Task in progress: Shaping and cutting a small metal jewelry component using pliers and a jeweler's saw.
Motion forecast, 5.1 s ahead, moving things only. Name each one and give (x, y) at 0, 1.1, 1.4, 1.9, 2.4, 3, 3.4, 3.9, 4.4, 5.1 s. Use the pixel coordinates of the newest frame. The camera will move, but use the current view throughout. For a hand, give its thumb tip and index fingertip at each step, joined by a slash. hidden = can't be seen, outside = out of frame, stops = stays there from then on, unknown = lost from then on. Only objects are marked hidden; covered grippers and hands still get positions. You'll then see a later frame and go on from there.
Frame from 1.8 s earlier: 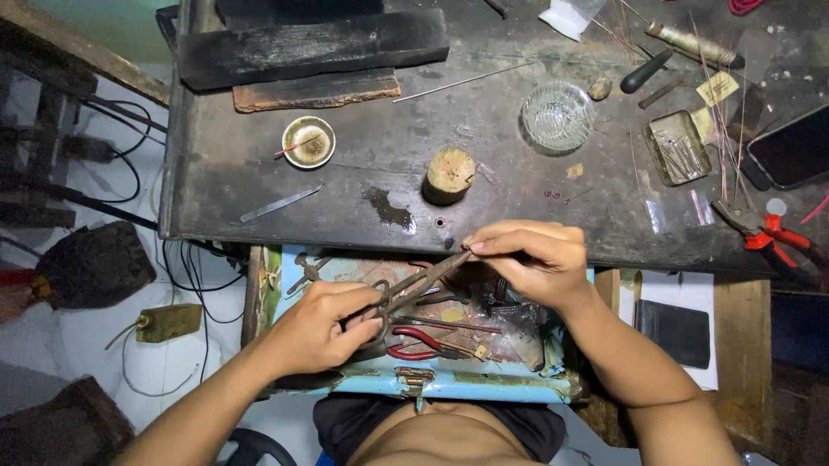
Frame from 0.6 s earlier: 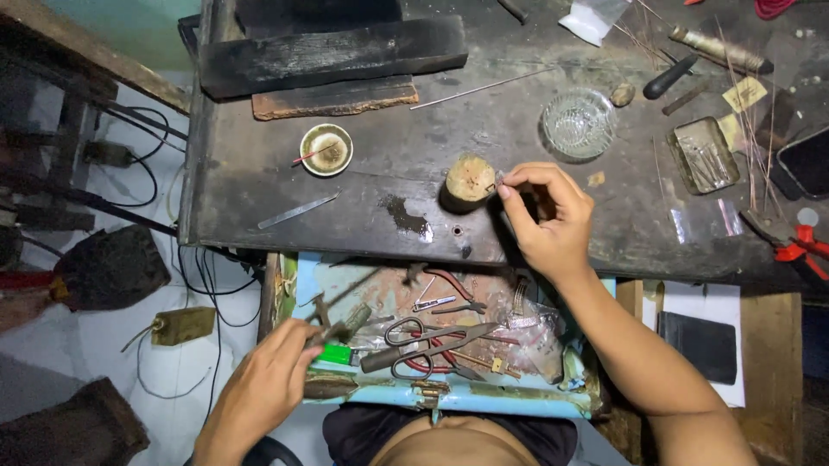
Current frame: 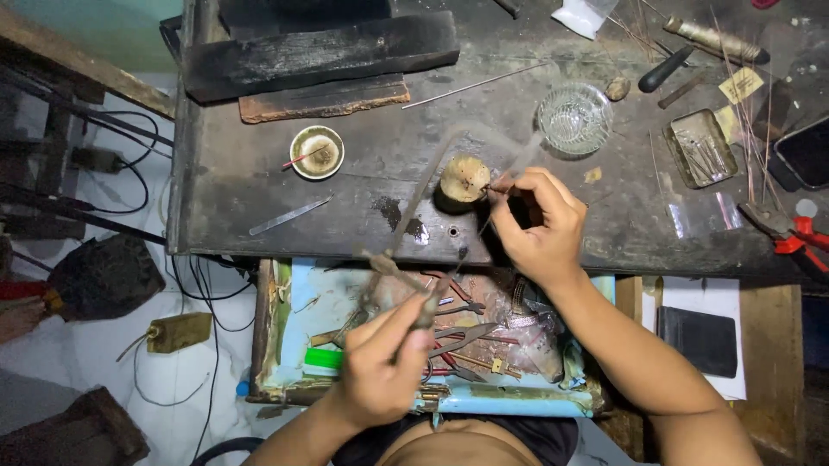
jeweler's saw: (414, 214) (530, 216) (530, 216) (525, 215) (517, 227) (521, 220) (519, 220) (519, 219) (511, 223) (509, 225)
left hand: (419, 332)/(433, 297) (456, 268)/(454, 238) (458, 274)/(459, 235) (455, 273)/(461, 237) (448, 286)/(452, 251) (450, 279)/(456, 243) (452, 280)/(456, 242) (450, 280)/(454, 242) (445, 280)/(449, 241) (447, 281)/(442, 259)

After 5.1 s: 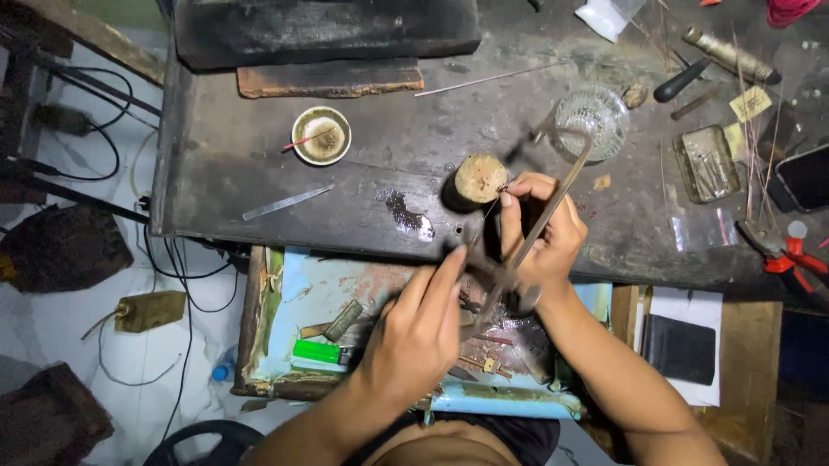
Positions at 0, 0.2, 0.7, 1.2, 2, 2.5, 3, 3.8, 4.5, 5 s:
jeweler's saw: (534, 236) (544, 223) (532, 238) (539, 227) (543, 220) (522, 250) (537, 226) (550, 228) (510, 210) (475, 185)
left hand: (458, 287)/(454, 263) (466, 270)/(460, 251) (452, 295)/(458, 254) (460, 282)/(463, 248) (465, 271)/(462, 239) (445, 313)/(453, 272) (459, 283)/(465, 245) (463, 283)/(473, 244) (457, 277)/(465, 236) (459, 271)/(465, 240)

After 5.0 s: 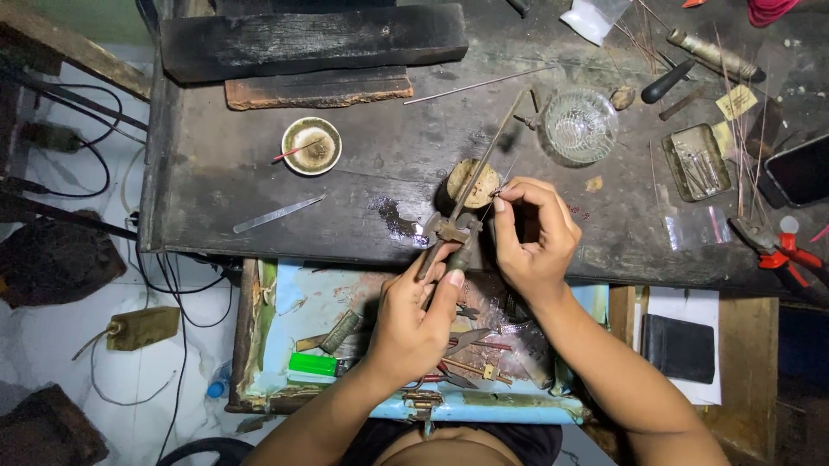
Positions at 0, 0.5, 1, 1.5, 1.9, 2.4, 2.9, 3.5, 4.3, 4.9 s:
jeweler's saw: (469, 189) (462, 190) (461, 189) (441, 205) (446, 190) (430, 212) (473, 231) (534, 246) (537, 243) (537, 229)
left hand: (456, 276)/(461, 244) (455, 274)/(465, 245) (453, 275)/(462, 248) (444, 293)/(455, 272) (448, 276)/(460, 254) (441, 308)/(451, 286) (443, 314)/(441, 275) (453, 298)/(459, 263) (458, 292)/(460, 258) (466, 287)/(469, 250)

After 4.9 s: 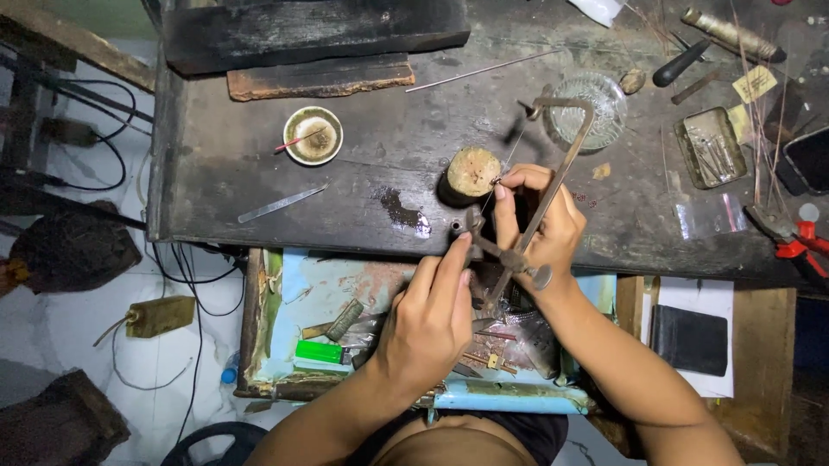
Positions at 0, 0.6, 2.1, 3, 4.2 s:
jeweler's saw: (538, 217) (528, 236) (525, 247) (532, 221) (516, 242)
left hand: (465, 277)/(468, 239) (454, 302)/(458, 257) (452, 304)/(458, 264) (462, 278)/(463, 238) (447, 300)/(450, 260)

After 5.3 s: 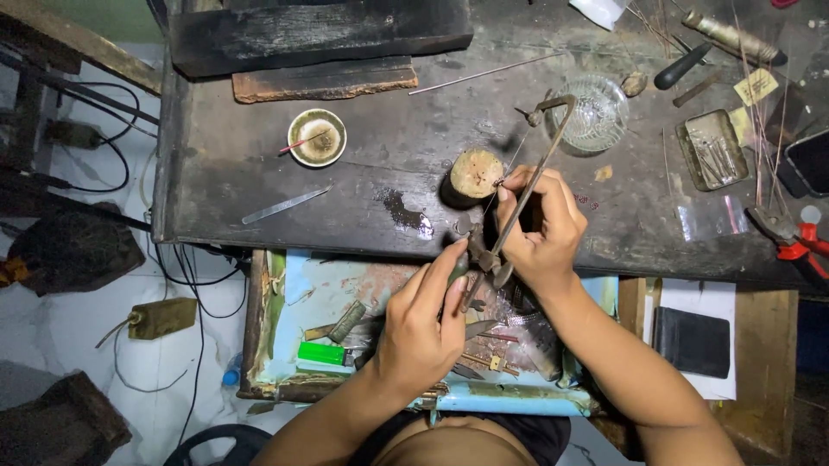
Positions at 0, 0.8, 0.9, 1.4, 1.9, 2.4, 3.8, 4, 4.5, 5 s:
jeweler's saw: (514, 217) (431, 199) (438, 183) (434, 190) (447, 210) (509, 241) (536, 234) (538, 232) (539, 222) (523, 244)
left hand: (456, 283)/(462, 243) (438, 294)/(450, 269) (445, 274)/(458, 249) (441, 289)/(454, 258) (453, 300)/(463, 273) (447, 300)/(450, 262) (457, 285)/(458, 249) (457, 285)/(461, 249) (465, 280)/(467, 242) (456, 310)/(458, 268)

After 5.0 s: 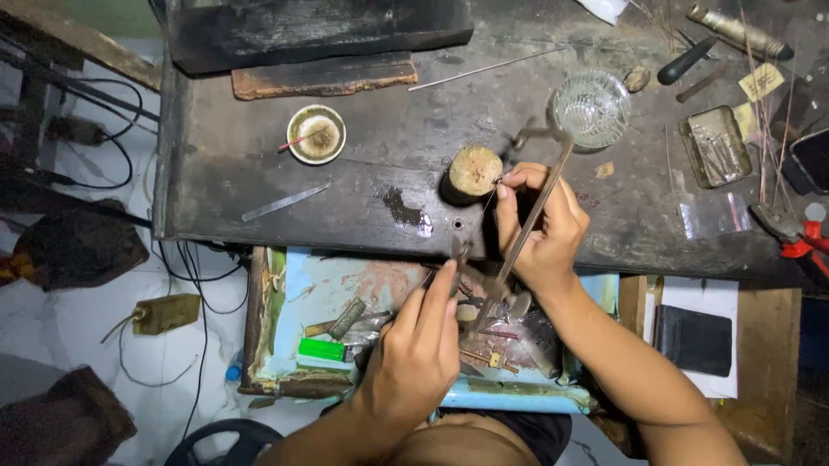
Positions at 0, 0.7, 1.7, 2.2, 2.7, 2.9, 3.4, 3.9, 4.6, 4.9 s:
jeweler's saw: (521, 242) (523, 240) (524, 232) (521, 246) (517, 226) (510, 220) (429, 198) (437, 183) (436, 230) (384, 318)
left hand: (453, 308)/(456, 266) (452, 304)/(452, 261) (454, 297)/(454, 255) (450, 304)/(453, 265) (452, 289)/(453, 249) (449, 285)/(456, 246) (440, 296)/(450, 267) (446, 282)/(459, 254) (432, 315)/(448, 300) (341, 388)/(360, 362)

